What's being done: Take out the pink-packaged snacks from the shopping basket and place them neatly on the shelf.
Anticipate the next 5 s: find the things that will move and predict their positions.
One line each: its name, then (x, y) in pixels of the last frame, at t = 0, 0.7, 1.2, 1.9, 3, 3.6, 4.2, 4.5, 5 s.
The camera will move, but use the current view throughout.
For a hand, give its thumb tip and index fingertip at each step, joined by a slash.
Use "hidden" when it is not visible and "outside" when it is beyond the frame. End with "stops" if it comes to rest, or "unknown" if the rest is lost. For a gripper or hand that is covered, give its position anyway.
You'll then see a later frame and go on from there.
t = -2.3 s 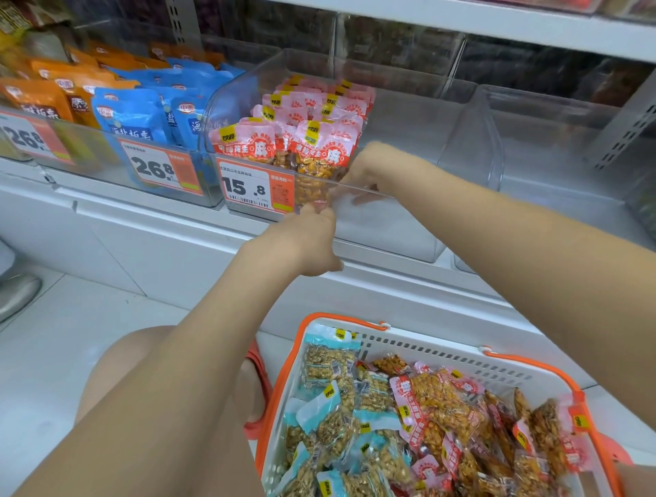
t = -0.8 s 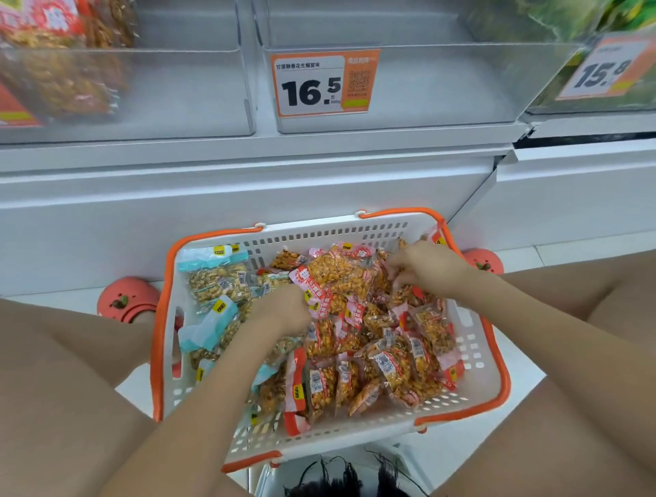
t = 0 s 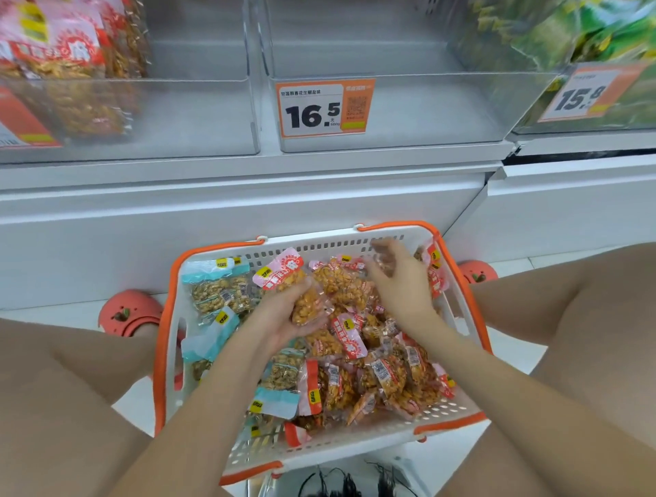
pink peanut snack packet: (294, 287) (286, 251) (314, 259) (306, 236) (75, 44) (60, 41) (76, 41) (89, 51) (107, 61)
pink peanut snack packet: (383, 266) (352, 259) (322, 243) (272, 216) (78, 63) (81, 69) (100, 64) outside outside
left hand: (318, 281)/(321, 288) (304, 260)/(302, 250) (345, 273)/(330, 248) (308, 261)/(287, 236) (17, 78)/outside (1, 40)/outside (57, 56)/outside (44, 53)/outside (62, 68)/(17, 59)
right hand: (365, 255)/(369, 244) (372, 244)/(367, 240) (337, 235)/(334, 236) (292, 237)/(299, 221) outside outside (114, 85)/(122, 79) (92, 15)/(72, 21) (100, 54)/(54, 12)

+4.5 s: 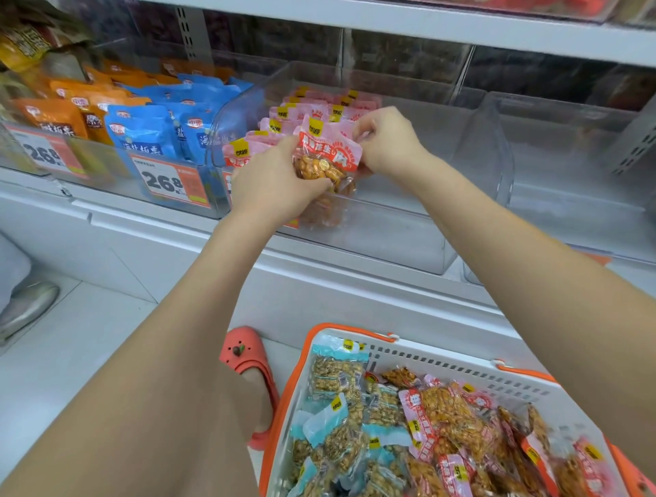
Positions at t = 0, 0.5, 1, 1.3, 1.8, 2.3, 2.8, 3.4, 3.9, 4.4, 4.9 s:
pink peanut snack packet: (326, 157) (332, 164) (322, 179) (316, 188) (315, 192) (316, 188) (317, 190) (307, 187) stops
pink peanut snack packet: (346, 131) (343, 136) (331, 139) (331, 139) (336, 154) (333, 148) (330, 149) (340, 157) (329, 147) (330, 149) (328, 154)
left hand: (332, 174)/(301, 132) (332, 182)/(301, 167) (313, 163)/(309, 150) (290, 165)/(288, 163) (303, 157)/(298, 150) (298, 153)/(299, 139) (302, 176)/(304, 181) (366, 259)/(369, 246) (359, 237)/(351, 225) (370, 250)/(348, 222) (381, 285)/(377, 258)
right hand: (359, 148)/(347, 150) (361, 178)/(346, 148) (330, 182)/(359, 158) (327, 185)/(340, 168) (331, 161)/(350, 132) (331, 167)/(340, 143) (334, 175)/(340, 172) (438, 202)/(432, 194) (320, 206)/(326, 197) (319, 194)/(339, 159) (443, 204)/(428, 177)

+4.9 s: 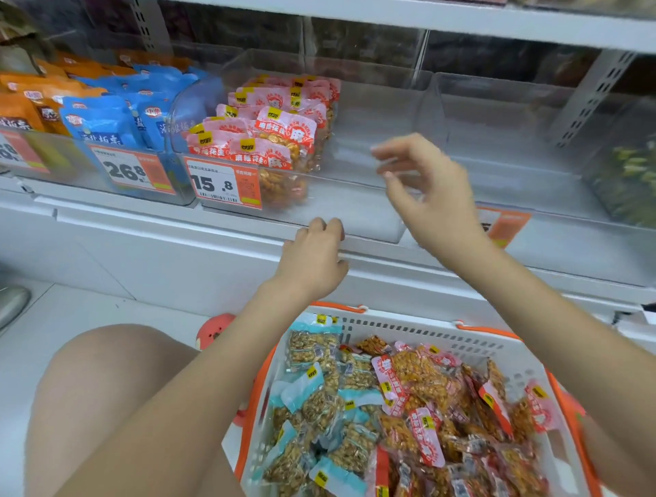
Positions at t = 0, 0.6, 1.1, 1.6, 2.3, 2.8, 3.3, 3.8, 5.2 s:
pink peanut snack packet: (413, 436) (405, 431) (403, 422) (365, 370) (359, 297) (397, 294) (391, 300) (407, 308) (357, 127)
pink peanut snack packet: (408, 378) (408, 378) (410, 370) (412, 361) (472, 294) (437, 289) (413, 288) (438, 303) (376, 88)
left hand: (342, 256)/(337, 232) (403, 455)/(391, 412) (405, 456)/(378, 393) (376, 378)/(351, 372) (382, 308)/(366, 296) (398, 267)/(423, 278) (435, 311)/(416, 286) (444, 340)/(435, 296) (318, 199)/(310, 149)
right hand: (384, 173)/(368, 148) (411, 459)/(408, 405) (436, 387)/(449, 356) (414, 367)/(429, 351) (495, 296)/(505, 299) (452, 320)/(448, 321) (425, 331)/(431, 330) (439, 329)/(426, 294) (346, 101)/(380, 94)

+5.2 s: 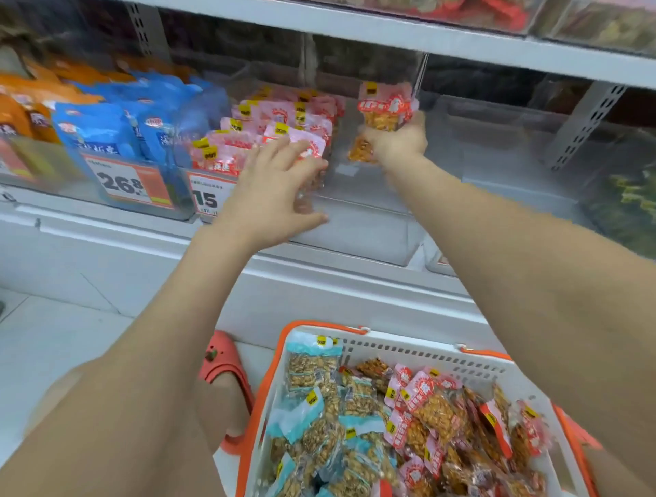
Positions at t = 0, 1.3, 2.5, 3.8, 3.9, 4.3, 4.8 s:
pink peanut snack packet: (365, 147) (378, 118) (377, 120) (365, 109) (363, 109) stops
pink peanut snack packet: (386, 109) (357, 135) (354, 138) (349, 146) stops
left hand: (330, 221)/(321, 169) (295, 211)/(312, 174) (297, 206)/(314, 172) (287, 204)/(309, 176) stops
right hand: (357, 120)/(390, 114) (351, 146)/(382, 129) (357, 150)/(379, 147) (384, 129)/(383, 131) (376, 129)/(371, 133) (371, 143)/(368, 138) (365, 133)/(355, 141)

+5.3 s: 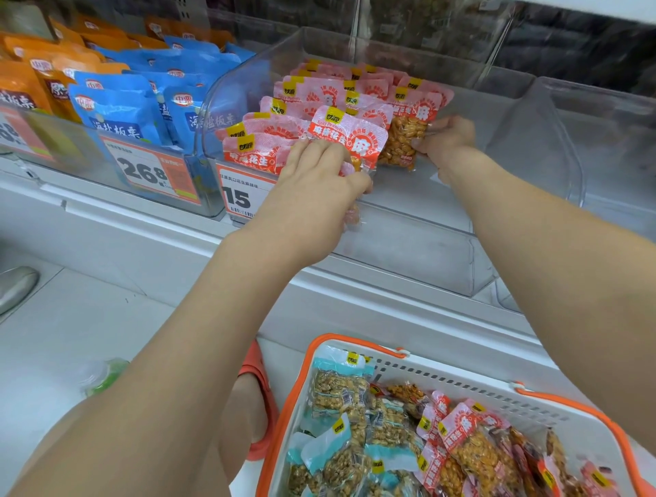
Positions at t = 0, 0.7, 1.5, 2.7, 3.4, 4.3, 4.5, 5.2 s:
pink peanut snack packet: hidden hidden outside (445, 355) (512, 371) (495, 356) (505, 368) (498, 326)
pink peanut snack packet: hidden hidden outside (609, 351) (545, 358) (531, 379) (539, 383) (527, 360)
left hand: (332, 210)/(362, 173) (355, 258)/(393, 202) outside/(411, 494) (463, 321)/(475, 343) (568, 358)/(547, 345) (562, 389)/(593, 385) (615, 416)/(609, 385) (584, 408)/(551, 361)
right hand: (409, 142)/(428, 130) (514, 161)/(512, 141) outside (615, 391)/outside (574, 402)/(585, 380) (581, 446)/(555, 400) (568, 442)/(560, 416) (597, 393)/(626, 344)

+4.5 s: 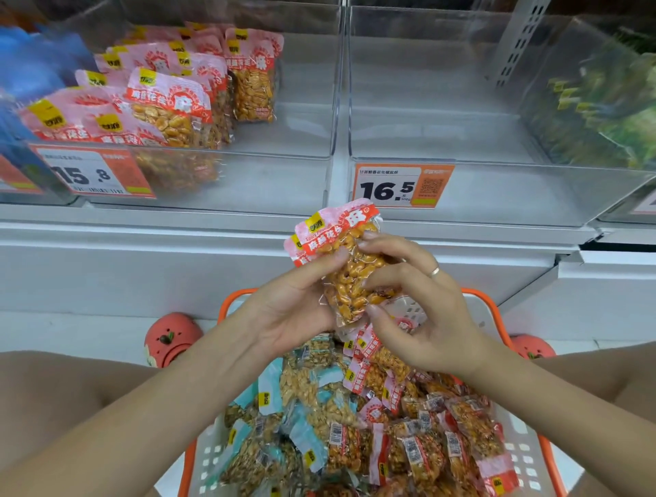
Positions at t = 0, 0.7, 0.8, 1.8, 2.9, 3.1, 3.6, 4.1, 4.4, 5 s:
pink peanut snack packet: (302, 252) (318, 227) (332, 233) outside (264, 62) (260, 54) (254, 55) (252, 59) hidden hidden
pink peanut snack packet: (351, 261) (355, 250) (366, 253) (270, 31) (247, 90) (246, 86) (238, 84) (242, 108) stops
left hand: (364, 258)/(381, 243) (373, 267)/(368, 244) (371, 271)/(370, 249) (219, 189)/(220, 149) (216, 172)/(238, 152) (222, 173)/(241, 150) (202, 155)/(225, 136) (290, 347)/(303, 336) (314, 396)/(325, 378) (339, 363)/(333, 359)
right hand: (366, 295)/(359, 279) (373, 251)/(401, 212) (379, 265)/(388, 224) (251, 49)/(267, 25) (233, 111)/(258, 83) (238, 111)/(259, 83) (244, 95)/(264, 59) (383, 358)/(373, 330) (377, 373)/(394, 326) (359, 365)/(378, 335)

